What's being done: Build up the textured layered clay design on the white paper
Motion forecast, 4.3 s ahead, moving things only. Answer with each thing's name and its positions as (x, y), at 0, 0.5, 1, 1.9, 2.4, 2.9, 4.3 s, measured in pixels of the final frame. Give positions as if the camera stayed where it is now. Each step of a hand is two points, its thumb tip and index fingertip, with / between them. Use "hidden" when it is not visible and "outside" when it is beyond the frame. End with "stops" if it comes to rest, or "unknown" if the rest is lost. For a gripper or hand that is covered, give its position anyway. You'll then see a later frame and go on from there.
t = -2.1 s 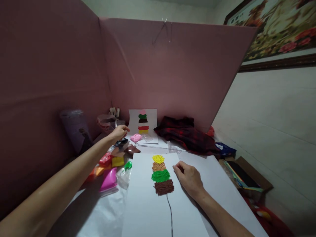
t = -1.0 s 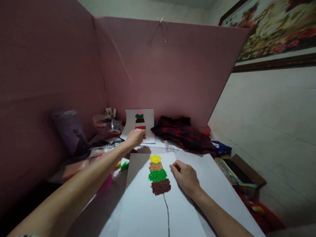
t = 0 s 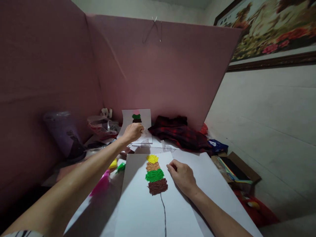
black clay in clear plastic bag: (114, 143) (114, 143) (116, 138) (134, 142) (137, 130) (141, 139) (169, 171)
left hand: (141, 132)/(144, 133) (119, 136)/(120, 135) (116, 138)/(116, 136) (132, 141)/(126, 142) (136, 129)/(135, 127) (144, 136)/(142, 134) (120, 137)/(119, 134)
right hand: (170, 165)/(171, 170) (170, 165)/(170, 171) (170, 165)/(170, 171) (170, 165)/(170, 171) (170, 165)/(170, 171) (170, 166)/(170, 171) (162, 173)/(163, 170)

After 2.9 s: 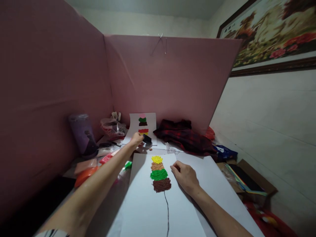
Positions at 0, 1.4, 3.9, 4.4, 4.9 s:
black clay in clear plastic bag: (147, 140) (172, 169) (172, 169) (172, 169) (171, 172)
left hand: (149, 137)/(148, 135) (128, 138)/(127, 135) (128, 134)/(124, 141) (130, 135)/(131, 137) (163, 168)/(164, 172)
right hand: (174, 165)/(174, 170) (166, 171)/(167, 169) (166, 171)/(167, 169) (166, 170)/(167, 168) (165, 177)/(167, 169)

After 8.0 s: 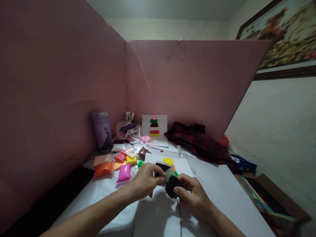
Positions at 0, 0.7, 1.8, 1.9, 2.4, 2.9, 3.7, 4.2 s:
black clay in clear plastic bag: (172, 184) (175, 177) (175, 187) (175, 187) (159, 165) (167, 171) (163, 174) (170, 181)
flat black clay packet: (162, 167) hidden (133, 145) stops
left hand: (167, 178)/(167, 182) (136, 147)/(138, 148) (168, 178)/(168, 183) (168, 181)/(168, 184) (160, 164)/(157, 171) (170, 185)/(170, 195) (167, 187)/(165, 195) (164, 180)/(167, 180)
right hand: (177, 187)/(175, 189) (178, 177)/(178, 182) (176, 183)/(174, 188) (176, 183)/(174, 188) (187, 174)/(182, 172) (176, 187)/(174, 196) (179, 190)/(172, 188) (179, 185)/(173, 183)

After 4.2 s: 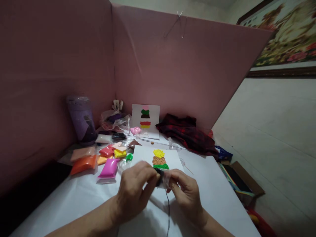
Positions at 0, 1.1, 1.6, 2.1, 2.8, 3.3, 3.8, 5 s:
black clay in clear plastic bag: (160, 177) (155, 180) (156, 182) (156, 180) (155, 180) (154, 182) stops
left hand: (154, 176)/(158, 177) (158, 170)/(161, 171) (159, 172)/(162, 172) (158, 170)/(161, 169) (159, 167)/(160, 169) (159, 167)/(160, 171) (159, 169)/(159, 173) (161, 169)/(159, 177)
right hand: (170, 180)/(163, 179) (165, 181)/(162, 174) (165, 180)/(160, 176) (163, 181)/(160, 174) (162, 183)/(158, 175) (161, 182)/(155, 181) (160, 187)/(160, 189) (164, 182)/(161, 184)

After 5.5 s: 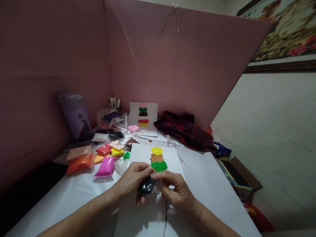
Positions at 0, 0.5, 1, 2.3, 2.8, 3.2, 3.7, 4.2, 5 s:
black clay in clear plastic bag: (148, 185) (150, 183) (151, 181) (151, 183) (152, 178) (150, 182) stops
left hand: (157, 166)/(155, 178) (156, 165)/(156, 173) (156, 168)/(158, 173) (160, 167)/(158, 173) (157, 163)/(156, 170) (158, 167)/(155, 176) (158, 166)/(157, 175) (158, 165)/(157, 173) (157, 164)/(156, 171)
right hand: (159, 185)/(151, 180) (158, 182)/(156, 180) (157, 182)/(157, 183) (157, 179)/(160, 183) (160, 177)/(157, 173) (157, 181)/(155, 177) (159, 180)/(154, 178) (159, 181)/(158, 185) (160, 181)/(156, 185)

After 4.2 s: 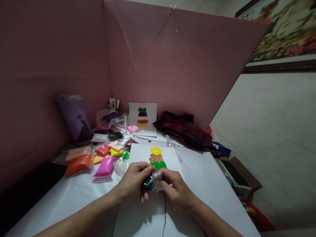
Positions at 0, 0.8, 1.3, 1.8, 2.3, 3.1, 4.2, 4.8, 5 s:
small pinch of black clay: hidden hidden hidden hidden hidden hidden (167, 173) (170, 165) (173, 163)
right hand: (158, 181)/(157, 185) (159, 181)/(155, 185) (157, 180)/(160, 179) (157, 182)/(154, 177) (158, 180)/(158, 181) (157, 179)/(155, 181) (159, 174)/(159, 175) (171, 164)/(170, 166) (176, 161)/(175, 163)

